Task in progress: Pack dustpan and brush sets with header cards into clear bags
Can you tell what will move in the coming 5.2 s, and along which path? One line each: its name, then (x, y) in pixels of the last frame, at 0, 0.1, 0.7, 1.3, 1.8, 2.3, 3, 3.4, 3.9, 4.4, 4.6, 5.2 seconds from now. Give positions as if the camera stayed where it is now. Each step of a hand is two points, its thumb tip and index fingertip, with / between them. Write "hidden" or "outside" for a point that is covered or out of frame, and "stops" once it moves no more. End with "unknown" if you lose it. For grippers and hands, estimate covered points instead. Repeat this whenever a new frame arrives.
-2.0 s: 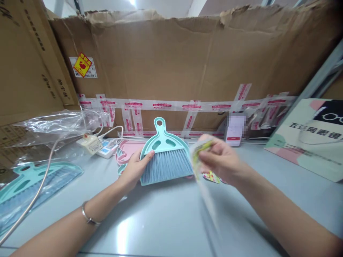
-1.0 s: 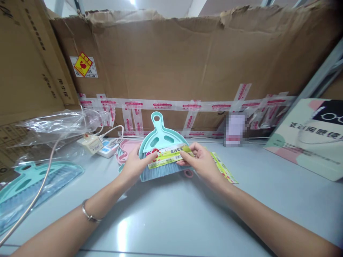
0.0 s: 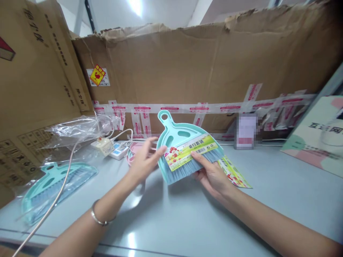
teal dustpan and brush set: (185, 146) (186, 147) (184, 154) (178, 167) (185, 154) (184, 156) (179, 148) (180, 149) (177, 145) (178, 145) stops
yellow-green header card: (191, 151) (192, 152) (193, 156) (185, 164) (191, 156) (189, 160) (184, 150) (183, 155) (179, 148) (182, 146) (183, 144) (184, 148)
clear plastic bag: (80, 128) (80, 128) (118, 119) (161, 136) (167, 138) (171, 141) (177, 141) (179, 144) (176, 142) (177, 143) (179, 142) (181, 143)
left hand: (163, 145)/(160, 139) (144, 131)/(139, 126) (116, 114)/(116, 117) (150, 137)/(150, 140) (166, 149)/(165, 153) (176, 161)/(176, 163) (179, 157)/(175, 151) (179, 159)/(176, 151) (171, 151)/(170, 147) (172, 154)/(174, 145) (171, 157)/(172, 145) (169, 155)/(169, 153)
right hand: (191, 153)/(192, 144) (192, 153)/(192, 145) (195, 155)/(194, 145) (188, 162)/(186, 156) (193, 157)/(193, 151) (190, 161)/(190, 154) (199, 148)/(197, 154) (197, 150)/(195, 151) (196, 159)/(189, 149) (196, 152)/(195, 150) (196, 152)/(194, 151) (192, 156)/(192, 156)

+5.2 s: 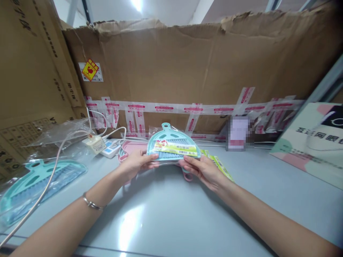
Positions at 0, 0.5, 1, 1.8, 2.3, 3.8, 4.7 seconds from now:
left hand: (160, 155)/(160, 153) (158, 153)/(158, 157) (155, 145)/(154, 151) (158, 151)/(161, 154) (157, 151)/(156, 157) (172, 168)/(160, 142) (160, 152)/(160, 145)
right hand: (183, 156)/(183, 156) (185, 151)/(185, 163) (186, 156)/(190, 148) (197, 146)/(189, 145) (197, 145)/(193, 137) (202, 145)/(205, 142) (190, 149)/(187, 148)

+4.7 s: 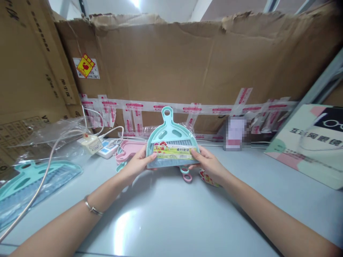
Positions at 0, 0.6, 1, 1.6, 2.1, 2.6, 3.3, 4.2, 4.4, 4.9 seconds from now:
teal dustpan and brush set: (171, 143) hidden hidden (297, 185) stops
yellow-green header card: (173, 151) hidden hidden (317, 198) stops
clear plastic bag: (171, 144) hidden hidden (312, 198) stops
pink dustpan: (132, 149) (132, 149) (132, 149) (136, 148) (134, 136) (157, 185) (153, 148) (153, 150) (155, 153) (156, 157)
pink brush with white bristles: hidden (172, 147) (172, 147) (172, 147) (172, 147) hidden hidden hidden hidden (208, 146)
left hand: (160, 153)/(159, 145) (159, 149)/(161, 147) (143, 139)/(148, 141) (123, 155)/(123, 152) (106, 129)/(108, 115) (132, 137)/(136, 118) (140, 140)/(143, 137) (139, 141)/(145, 136) (141, 144)/(148, 137) (145, 150)/(152, 143)

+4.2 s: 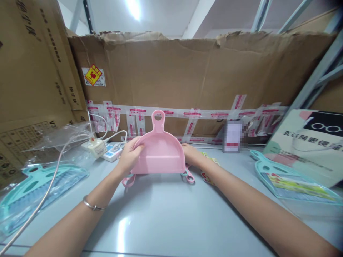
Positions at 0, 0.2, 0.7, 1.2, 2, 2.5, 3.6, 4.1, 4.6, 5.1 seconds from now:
pink dustpan: (159, 152) (161, 155) (162, 159) (174, 169) (177, 173) (179, 177) (173, 170) (171, 167) (168, 160) (163, 152)
pink brush with white bristles: hidden hidden (210, 147) (175, 163) (176, 167) (179, 172) (173, 165) (171, 163) (168, 156) (162, 148)
yellow-green header card: (223, 172) (223, 172) (223, 172) (223, 172) (223, 172) (223, 172) (223, 172) (222, 171) (243, 161) (166, 166)
left hand: (145, 144)/(150, 139) (147, 147)/(153, 140) (151, 152)/(157, 146) (169, 156)/(169, 153) (169, 161)/(169, 158) (173, 164)/(171, 162) (168, 161)/(167, 150) (167, 159)/(166, 149) (163, 153)/(160, 147) (159, 147)/(155, 143)
right hand: (177, 157)/(173, 157) (182, 148)/(179, 146) (213, 122)/(212, 125) (180, 146)/(181, 147) (176, 151)/(181, 159) (178, 140)/(178, 147) (202, 140)/(196, 142) (213, 167)/(215, 159) (243, 143)/(234, 145) (178, 154)/(186, 159)

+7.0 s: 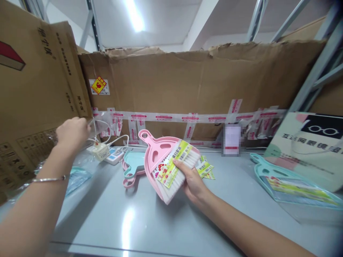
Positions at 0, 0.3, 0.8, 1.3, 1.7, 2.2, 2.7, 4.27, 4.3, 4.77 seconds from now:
pink dustpan: (167, 162) (169, 162) (164, 172) (171, 166) (175, 159) (177, 157) (176, 153) (168, 141) stops
pink brush with white bristles: (166, 158) (168, 160) (164, 170) (171, 164) (174, 157) (175, 154) (175, 150) (167, 137) stops
yellow-green header card: (173, 163) (175, 163) (170, 170) (171, 170) (178, 167) (180, 164) (177, 157) (167, 143) stops
clear plastic bag: (96, 130) (129, 146) (153, 147) (158, 151) (166, 147) (171, 148) (173, 153) (167, 146) (167, 145) (169, 141)
left hand: (94, 126)/(91, 132) (138, 144)/(140, 147) (149, 152)/(148, 154) (158, 161)/(159, 166) (166, 169)/(166, 171) (161, 155)/(166, 155) (171, 167)/(172, 161) (155, 151)/(153, 155) (155, 151)/(152, 154) (156, 152)/(151, 144)
right hand: (173, 159)/(174, 154) (176, 159)/(176, 152) (169, 167)/(170, 162) (172, 166)/(175, 157) (175, 164)/(176, 156) (178, 162)/(181, 155) (176, 160)/(178, 153) (190, 147)/(187, 141) (194, 144)/(189, 137) (187, 152)/(190, 156)

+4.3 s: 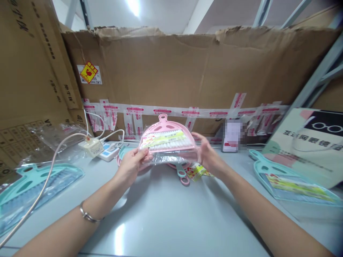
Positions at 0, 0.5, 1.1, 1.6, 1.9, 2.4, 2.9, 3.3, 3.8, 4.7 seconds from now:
pink dustpan: (166, 136) (168, 136) (168, 139) (166, 139) (169, 141) (275, 148) (280, 165) (283, 176) (298, 182) (298, 182)
pink brush with white bristles: (166, 132) (168, 133) (167, 136) (166, 138) (169, 140) (273, 144) (278, 162) (281, 174) (296, 178) (296, 178)
yellow-green header card: (165, 139) (167, 141) (168, 147) (167, 150) (168, 151) (277, 157) (286, 174) (291, 185) (308, 189) (308, 189)
clear plastic bag: (166, 142) (168, 138) (167, 140) (166, 140) (169, 143) (275, 150) (280, 169) (284, 181) (302, 186) (302, 186)
teal dustpan: (126, 153) (126, 153) (126, 153) (126, 153) (126, 153) (126, 153) (126, 153) (140, 156) (130, 151) (168, 151)
left hand: (152, 148)/(148, 152) (153, 149)/(147, 141) (155, 153)/(142, 141) (155, 152)/(152, 146) (155, 150)/(154, 148) (156, 150)/(154, 150) (155, 151)/(154, 150) (139, 157)/(133, 160) (115, 146)/(119, 150) (152, 151)/(149, 140)
right hand: (196, 141)/(189, 133) (187, 149)/(190, 153) (185, 152)/(194, 134) (185, 150)/(187, 145) (185, 147)/(186, 145) (287, 141)/(291, 139) unknown

